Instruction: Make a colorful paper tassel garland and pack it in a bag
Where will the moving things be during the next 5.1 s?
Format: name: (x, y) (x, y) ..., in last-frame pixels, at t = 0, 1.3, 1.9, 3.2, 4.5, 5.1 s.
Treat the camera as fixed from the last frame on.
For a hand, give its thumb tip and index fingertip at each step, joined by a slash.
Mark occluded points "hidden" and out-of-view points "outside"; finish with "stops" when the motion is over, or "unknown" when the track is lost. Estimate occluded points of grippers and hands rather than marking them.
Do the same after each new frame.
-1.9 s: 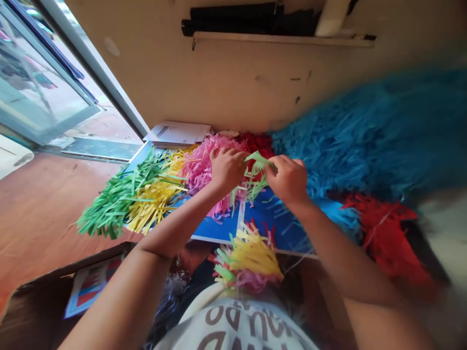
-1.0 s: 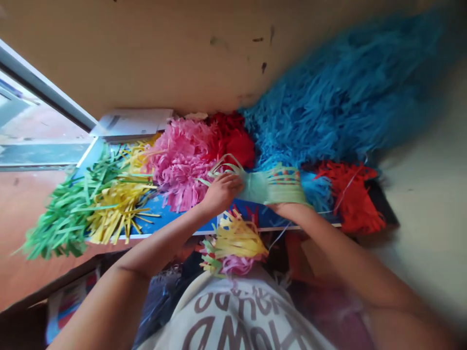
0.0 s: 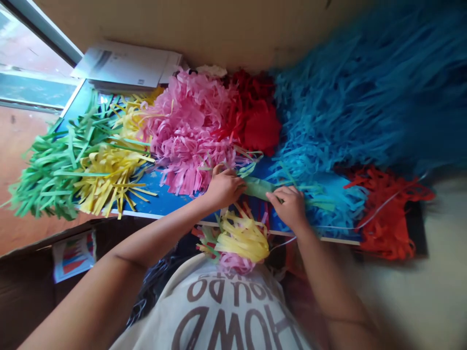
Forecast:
right hand: (268, 193)/(270, 199) (268, 196)/(267, 195) (274, 192)/(273, 196) (270, 188)/(275, 193) (266, 187)/(266, 187) (275, 187)/(276, 191)

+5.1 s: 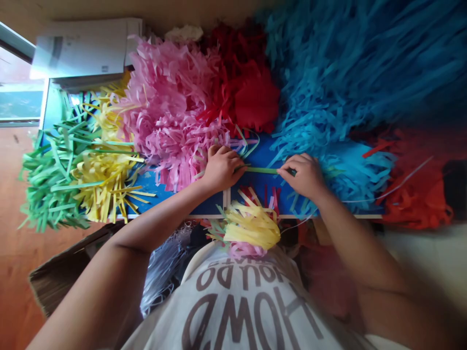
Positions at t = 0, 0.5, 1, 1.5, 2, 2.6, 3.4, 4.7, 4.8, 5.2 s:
light green fringed paper tassel: (261, 170) (263, 171) (267, 167) (262, 170) (261, 174) (264, 171) (276, 195) (230, 182) (237, 177) (181, 200)
left hand: (247, 167)/(242, 167) (253, 172)/(251, 173) (262, 166)/(256, 168) (253, 168)/(251, 171) (247, 172)/(243, 171) (253, 172)/(252, 171) (245, 183)/(248, 179) (242, 182)/(238, 183) (239, 181)/(237, 180) (184, 165)/(186, 171)
right hand: (279, 168)/(281, 173) (275, 171)/(274, 175) (273, 168)/(275, 171) (273, 169)/(271, 174) (277, 172)/(279, 175) (278, 171)/(273, 170) (256, 184)/(255, 191) (248, 169)/(256, 164) (244, 171)/(250, 169) (275, 121)/(270, 120)

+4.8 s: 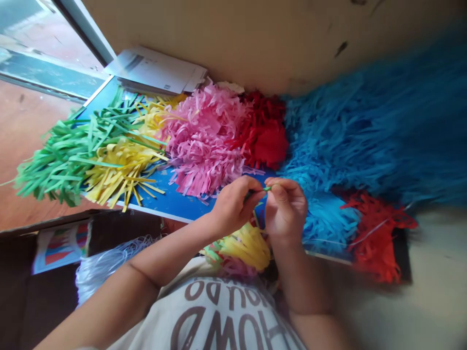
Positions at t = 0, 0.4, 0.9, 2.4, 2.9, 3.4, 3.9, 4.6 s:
light green fringed paper tassel: (264, 191) (217, 196) (224, 206) (263, 208) (272, 216) (253, 220) (244, 225) (210, 323)
multicolored paper tassel garland on white string: (242, 249) (242, 249) (242, 249) (242, 249) (242, 249) (242, 249) (230, 237) hidden
left hand: (265, 193)/(262, 193) (230, 172)/(224, 177) (250, 182)/(242, 189) (263, 213)/(268, 206) (275, 219)/(275, 218) (269, 209)/(274, 210) (254, 208)/(253, 206) (231, 290)/(219, 271)
right hand: (272, 187)/(275, 187) (284, 163)/(280, 161) (288, 161)/(285, 160) (270, 211)/(271, 206) (278, 217)/(282, 211) (323, 216)/(321, 211) (418, 202)/(414, 201) unknown

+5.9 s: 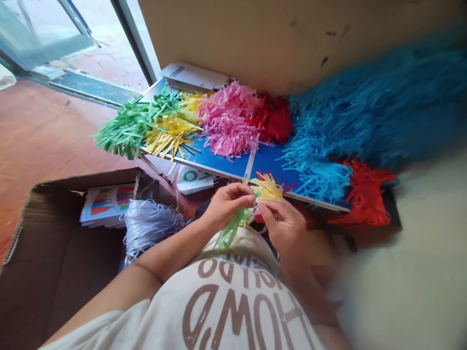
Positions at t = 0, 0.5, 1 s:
left hand: (260, 197)/(252, 195) (264, 198)/(256, 197) (266, 204)/(265, 203)

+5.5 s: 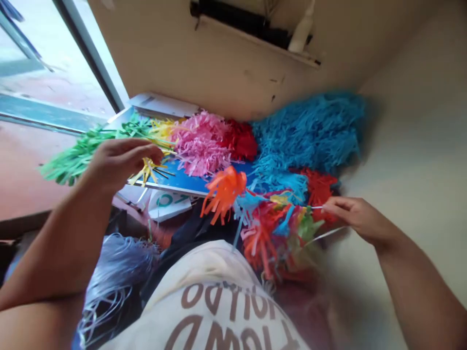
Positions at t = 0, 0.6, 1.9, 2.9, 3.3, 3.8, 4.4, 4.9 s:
light green fringed paper tassel: (306, 227) (296, 213) (264, 212) (261, 200) (264, 185) (246, 199) (217, 221) (199, 191)
multicolored paper tassel garland on white string: (261, 216) (256, 213) (238, 219) (233, 204) (232, 181) (240, 199) (244, 233) (241, 213)
left hand: (152, 138)/(170, 155) (153, 161)/(155, 158) (217, 188)/(222, 186) (218, 155)/(215, 163) (222, 132)/(223, 139) (244, 196)/(244, 202) (261, 211)/(257, 176) (255, 197)/(249, 175)

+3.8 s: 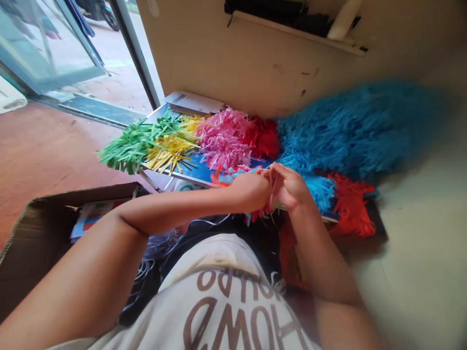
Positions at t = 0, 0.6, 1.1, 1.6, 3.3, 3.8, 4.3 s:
light green fringed paper tassel: (263, 202) (232, 221) (217, 190) (227, 216) hidden hidden hidden
multicolored paper tassel garland on white string: (257, 202) (258, 237) (256, 216) (254, 219) (235, 236) (117, 162) (173, 211)
left hand: (261, 199)/(261, 205) (278, 216)/(276, 180) (272, 202)/(268, 178) (276, 203)/(285, 181) (260, 202)/(257, 203) unknown
right hand: (270, 164)/(274, 171) (277, 194)/(279, 198) (274, 182)/(276, 181) (266, 188)/(269, 194) (275, 189)/(275, 190) (376, 243)/(373, 245) (326, 228)/(331, 196)

